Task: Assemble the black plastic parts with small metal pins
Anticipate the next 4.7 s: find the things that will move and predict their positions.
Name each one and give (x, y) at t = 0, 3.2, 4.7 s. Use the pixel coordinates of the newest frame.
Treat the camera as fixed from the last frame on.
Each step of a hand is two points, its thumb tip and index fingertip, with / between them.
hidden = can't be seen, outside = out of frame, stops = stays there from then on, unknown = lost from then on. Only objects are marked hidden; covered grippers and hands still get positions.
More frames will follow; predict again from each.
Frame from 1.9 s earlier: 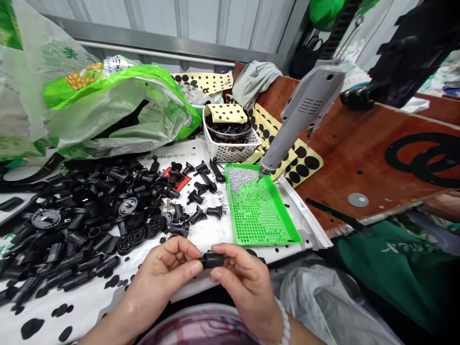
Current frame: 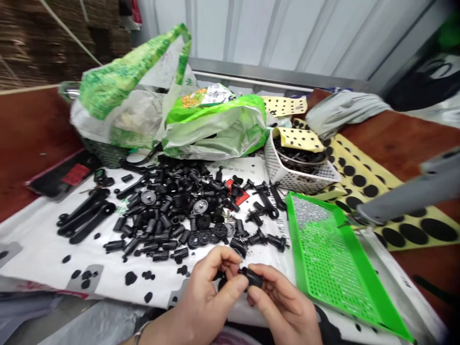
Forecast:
right hand: (250, 289)/(249, 271) (231, 151)/(233, 149) unknown

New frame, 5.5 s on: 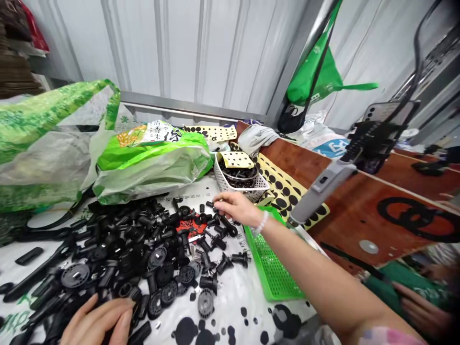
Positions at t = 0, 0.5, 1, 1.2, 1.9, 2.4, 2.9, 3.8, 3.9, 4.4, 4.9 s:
black plastic sleeve: hidden (232, 344) (271, 320) (273, 297) (260, 280) (256, 293) (248, 311) (238, 329) stops
small pin with spring: hidden hidden hidden (208, 227) (247, 282) hidden hidden hidden hidden hidden hidden
right hand: (214, 204)/(212, 205) outside/(216, 332) (277, 330)/(258, 307) (278, 308)/(266, 289) (264, 286)/(255, 271) (264, 300)/(257, 283) (263, 312)/(251, 303) (244, 331)/(230, 327) (243, 334)/(230, 323) (245, 335)/(232, 323) outside/(231, 320)

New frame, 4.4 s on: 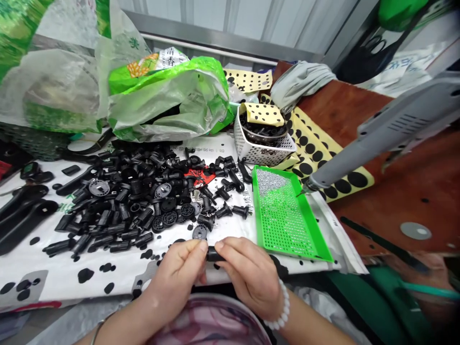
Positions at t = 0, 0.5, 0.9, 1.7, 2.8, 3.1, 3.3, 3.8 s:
black plastic sleeve: (214, 254) (217, 255) (225, 265) (247, 261) (133, 222) hidden hidden hidden
left hand: (209, 241)/(197, 273) (209, 241)/(198, 266) (210, 262)/(211, 277) (235, 248)/(226, 272) (130, 226)/(124, 219) (108, 207)/(101, 203) (106, 207)/(104, 203) (109, 212)/(103, 208)
right hand: (226, 262)/(214, 249) (221, 268)/(214, 248) (235, 258)/(227, 276) (253, 272)/(249, 254) (221, 205)/(217, 207) (220, 197)/(215, 201) (218, 196)/(213, 200) (216, 197)/(216, 199)

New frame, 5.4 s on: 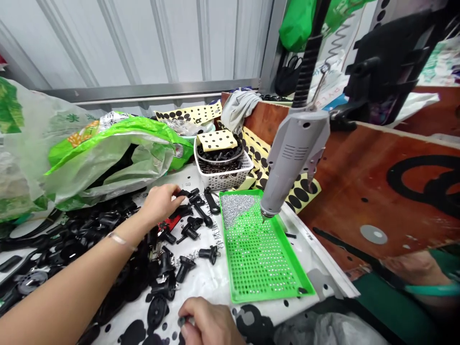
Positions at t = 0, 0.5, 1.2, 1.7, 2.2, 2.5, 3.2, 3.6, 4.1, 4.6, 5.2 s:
black plastic sleeve: (183, 196) (174, 296) (176, 332) (179, 333) (179, 340) (181, 341) outside outside outside outside outside
left hand: (184, 198)/(181, 196) (170, 306)/(173, 286) (172, 340)/(175, 318) (174, 340)/(176, 318) outside/(178, 330) outside/(182, 333) outside outside outside outside outside

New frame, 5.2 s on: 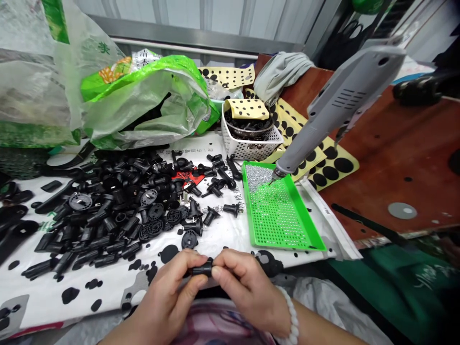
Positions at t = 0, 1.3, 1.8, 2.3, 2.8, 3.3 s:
black plastic sleeve: (203, 270) (122, 226) hidden hidden hidden hidden
left hand: (200, 275)/(205, 267) (124, 228)/(122, 219) (122, 226)/(123, 214) (151, 233)/(155, 222) (197, 234)/(204, 216) (211, 232)/(222, 220)
right hand: (214, 269)/(219, 286) (209, 266)/(197, 254) (211, 201)/(210, 204) (206, 194)/(208, 193) (232, 257)/(218, 245) (234, 268)/(225, 254)

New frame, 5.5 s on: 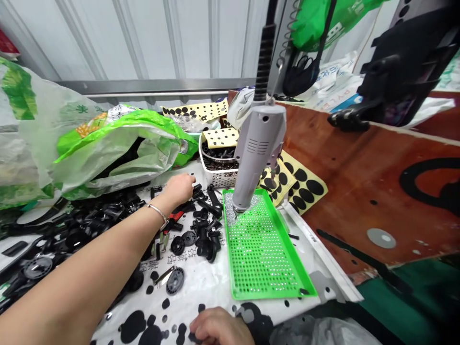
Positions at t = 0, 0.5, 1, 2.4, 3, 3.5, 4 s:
black plastic sleeve: hidden (195, 188) hidden (160, 339) outside outside (180, 332)
left hand: (195, 190)/(194, 183) (199, 190)/(200, 185) (193, 286)/(214, 274) (156, 340)/(168, 325) outside/(166, 339) outside/(169, 342) (167, 340)/(177, 340)

